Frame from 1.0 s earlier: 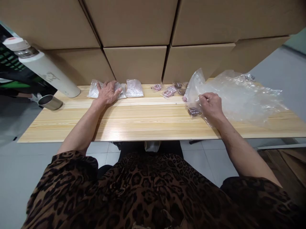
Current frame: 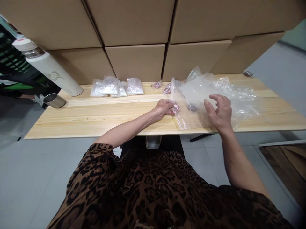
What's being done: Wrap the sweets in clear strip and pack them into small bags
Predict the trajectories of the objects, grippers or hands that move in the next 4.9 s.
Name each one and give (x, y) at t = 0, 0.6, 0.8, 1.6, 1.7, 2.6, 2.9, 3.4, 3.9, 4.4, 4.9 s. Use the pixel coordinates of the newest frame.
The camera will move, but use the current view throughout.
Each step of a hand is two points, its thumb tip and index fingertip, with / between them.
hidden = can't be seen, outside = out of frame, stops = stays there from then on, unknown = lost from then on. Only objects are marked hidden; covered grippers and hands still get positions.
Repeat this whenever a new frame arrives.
clear plastic wrapping sheet: (198, 105) (203, 107) (204, 107) (169, 117) (166, 118) (140, 116) (140, 116) (151, 121) (156, 119) (150, 120) (150, 120)
clear plastic wrapping sheet: hidden (249, 72) (277, 79) (221, 100) (221, 100) (219, 100) (235, 97) (209, 103) stops
pink patterned sweet packet: (167, 90) (167, 90) (167, 90) (167, 90) (167, 90) (167, 90) (167, 90) (167, 90) (167, 90) (165, 89) (158, 86)
left hand: (177, 103)/(176, 104) (178, 98)/(179, 98) (188, 88)/(181, 75) (158, 134)/(162, 120) (147, 135)/(151, 123) (94, 135)/(95, 124) (106, 130)/(103, 124) (115, 128)/(100, 122) (141, 132)/(140, 123) (139, 137)/(135, 128) (139, 138)/(136, 128)
right hand: (205, 103)/(207, 98) (262, 101)/(251, 104) (303, 105)/(287, 104) (164, 143)/(160, 145) (166, 144)/(161, 144) (191, 116)/(189, 108) (228, 109)/(221, 105) (175, 125)/(169, 119) (178, 98)/(173, 94) (166, 89)/(167, 91) (156, 88)/(156, 85)

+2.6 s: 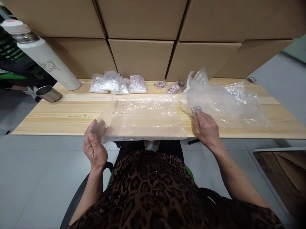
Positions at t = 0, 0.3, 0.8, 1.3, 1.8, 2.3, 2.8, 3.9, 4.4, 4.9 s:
clear plastic wrapping sheet: (143, 116) (144, 117) (155, 123) (160, 121) (154, 122) stops
clear plastic wrapping sheet: (227, 104) (241, 102) (230, 105) stops
small pink sweet packet: (161, 84) (161, 84) (161, 84) (161, 84) (161, 84) (156, 85) (154, 86) (150, 118) (151, 122) (149, 122)
pink patterned sweet packet: (173, 89) (173, 89) (173, 89) (173, 89) (168, 89) (161, 86) (157, 86) (154, 118) (154, 122) (152, 121)
left hand: (91, 134)/(93, 122) (105, 130)/(102, 123) (115, 127)/(99, 120) (142, 133)/(141, 123) (140, 139)/(136, 128) (140, 140)/(137, 129) (140, 140)/(137, 128) (153, 121)/(149, 115) (152, 122)/(153, 117) (153, 124)/(154, 118)
right hand: (194, 119)/(193, 110) (232, 114)/(225, 109) (178, 127)/(172, 121) (182, 100)/(177, 95) (169, 90)/(170, 92) (159, 88)/(159, 85) (154, 91)/(158, 85) (146, 126)/(149, 119) (153, 121)/(160, 120) (152, 124)/(153, 119)

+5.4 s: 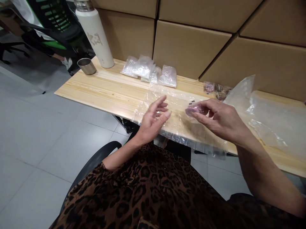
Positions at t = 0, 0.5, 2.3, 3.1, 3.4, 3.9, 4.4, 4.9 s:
clear plastic wrapping sheet: (181, 119) (183, 118) (191, 117) (197, 116) (200, 113) (202, 113) (202, 116) (193, 94)
small pink sweet packet: (192, 111) (188, 104) (184, 105) (183, 102) hidden hidden hidden hidden
pink patterned sweet packet: (197, 111) (192, 106) (187, 107) (184, 106) hidden hidden hidden hidden
left hand: (171, 111)/(168, 96) (148, 99)/(144, 99) (178, 96)/(178, 97) (184, 90)/(183, 97) (194, 96)/(188, 99) (198, 93)/(195, 93) (199, 95)/(188, 93) (193, 88)/(189, 88)
right hand: (188, 113)/(188, 112) (184, 103)/(188, 108) (182, 93)/(180, 100) (174, 111)/(180, 94) (195, 107)/(194, 95) (214, 102)/(222, 92) (209, 110)/(208, 107) (184, 123)/(179, 114)

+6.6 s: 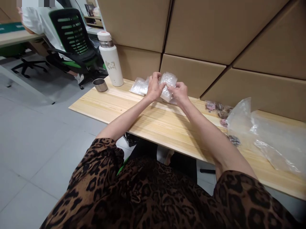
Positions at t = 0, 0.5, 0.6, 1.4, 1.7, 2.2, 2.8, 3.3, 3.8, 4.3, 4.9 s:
clear plastic wrapping sheet: (167, 87) (163, 90) (162, 90) (164, 87) stops
clear plastic wrapping sheet: (277, 145) (277, 145) (277, 145) outside outside (200, 134) (197, 133) (198, 135) (180, 128) stops
clear plastic wrapping sheet: hidden hidden hidden (293, 142) (293, 140) (297, 144) (297, 144) (297, 144) (297, 144) (286, 138) (278, 142)
dark brown sweet packet: (234, 140) (234, 140) (234, 140) (234, 140) (234, 140) (234, 140) (234, 140) (234, 140) (234, 140) (234, 140) (230, 135)
left hand: (167, 84)/(162, 76) (170, 93)/(168, 87) (170, 93)/(169, 87) (177, 92)/(173, 85) (203, 108)/(196, 98) (173, 120)/(169, 110) (166, 125)/(158, 103) (197, 161)/(199, 136) (189, 159)/(188, 132) (178, 151)/(181, 134) (176, 151)/(177, 134)

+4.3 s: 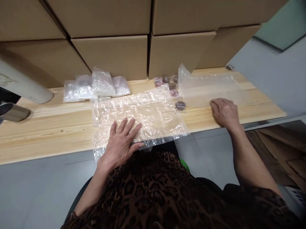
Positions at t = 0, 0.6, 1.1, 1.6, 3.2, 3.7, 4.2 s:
clear plastic wrapping sheet: (139, 121) (139, 121) (139, 121) (139, 121) hidden (153, 115) (153, 115)
clear plastic wrapping sheet: (210, 89) (205, 97) stops
dark brown sweet packet: (180, 106) (178, 104) (183, 98) hidden (132, 161) (136, 138) (143, 136)
small round pink sweet packet: (174, 93) (174, 93) (174, 93) (172, 92) (127, 144) (124, 130) (131, 135)
left hand: (143, 143)/(141, 124) (141, 144)/(138, 126) (142, 145)/(139, 126) (143, 145)/(139, 126) (129, 145)/(142, 137) (130, 124)/(136, 119) (126, 134)/(136, 130)
right hand: (212, 104)/(209, 104) (177, 109)/(176, 102) (181, 100)/(179, 97) (171, 94)/(173, 91) unknown

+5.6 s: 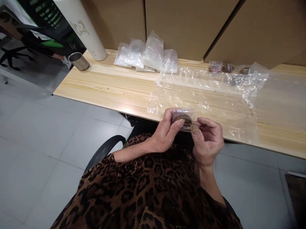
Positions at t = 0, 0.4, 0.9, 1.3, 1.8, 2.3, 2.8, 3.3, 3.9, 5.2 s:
clear plastic wrapping sheet: (208, 101) (208, 101) (208, 101) (208, 101) (193, 103) (193, 105) (197, 104) (203, 103) (208, 103) (213, 91)
dark brown sweet packet: (182, 120) (187, 119) (203, 110) (210, 97) (189, 87) (174, 87) (177, 87) (176, 86) (188, 83) (202, 76)
left hand: (185, 120)/(183, 113) (185, 124)/(188, 114) (178, 127)/(179, 101) (161, 94)/(157, 83) (154, 95)/(153, 97) (167, 84)/(165, 91) (176, 95)/(182, 89) (167, 86)/(166, 74) (192, 78)/(193, 77) (214, 77)/(206, 72)
right hand: (191, 127)/(197, 120) (183, 128)/(183, 119) (198, 117)/(196, 107) (203, 101)/(202, 101) (184, 87)/(189, 88) (167, 88)/(180, 85) (196, 68)/(195, 66) (169, 95)/(175, 87) (194, 89)/(189, 83) (206, 90)/(204, 77)

